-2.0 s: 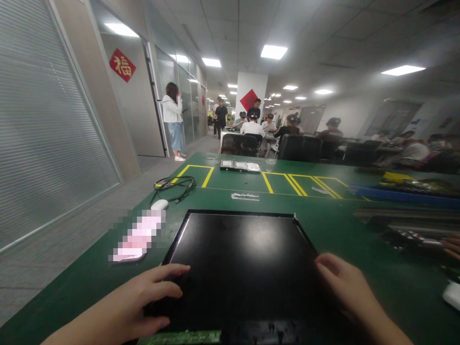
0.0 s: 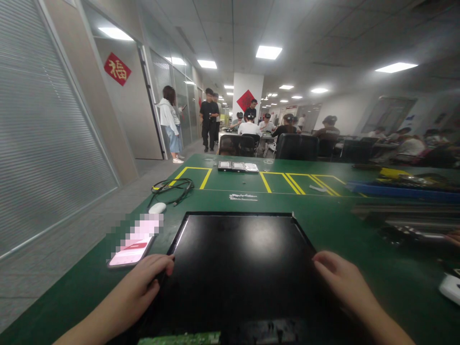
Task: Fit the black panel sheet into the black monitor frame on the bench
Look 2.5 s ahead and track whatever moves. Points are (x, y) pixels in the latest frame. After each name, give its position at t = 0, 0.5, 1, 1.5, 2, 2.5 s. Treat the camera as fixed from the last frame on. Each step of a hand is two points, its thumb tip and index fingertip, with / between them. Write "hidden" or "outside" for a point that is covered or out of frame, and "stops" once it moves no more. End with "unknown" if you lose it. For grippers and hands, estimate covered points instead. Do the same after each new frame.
left hand: (153, 284)/(171, 280) (159, 274)/(175, 256) (161, 263)/(173, 251) (166, 255)/(168, 241) (177, 267)/(171, 246) (170, 263)/(173, 243)

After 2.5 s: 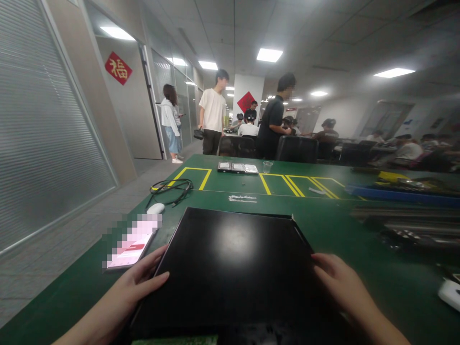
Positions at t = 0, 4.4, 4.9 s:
glossy black panel sheet: (235, 263) hidden (348, 244)
left hand: (169, 266)/(171, 245) (176, 298)/(191, 270) (176, 299)/(191, 270)

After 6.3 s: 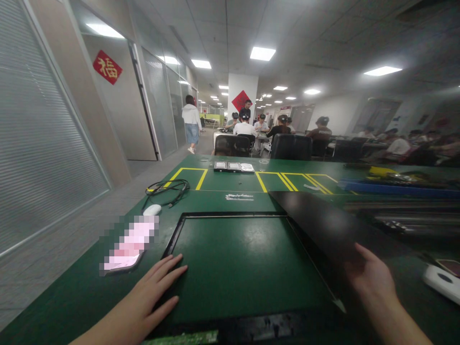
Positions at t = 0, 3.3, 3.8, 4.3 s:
glossy black panel sheet: (334, 235) (225, 257) (228, 257) (231, 260)
right hand: (351, 246)/(355, 241) (310, 251)/(307, 243) (310, 252)/(308, 246) (313, 250)/(311, 249)

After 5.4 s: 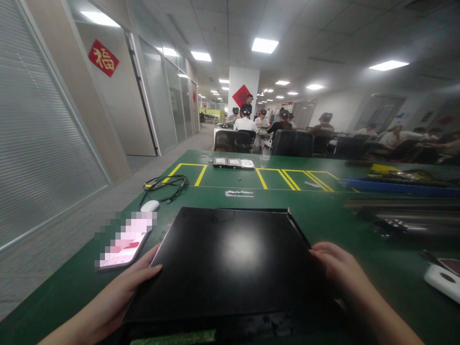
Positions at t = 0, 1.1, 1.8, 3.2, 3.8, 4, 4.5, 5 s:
left hand: (173, 264)/(165, 245) (162, 275)/(164, 239) (166, 269)/(169, 240) (170, 272)/(171, 240) stops

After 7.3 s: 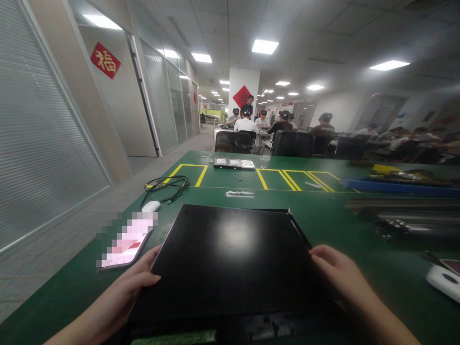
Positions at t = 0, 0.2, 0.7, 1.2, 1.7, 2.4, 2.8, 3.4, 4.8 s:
left hand: (170, 275)/(171, 242) (169, 274)/(171, 242) (172, 269)/(172, 243) (174, 268)/(172, 244) stops

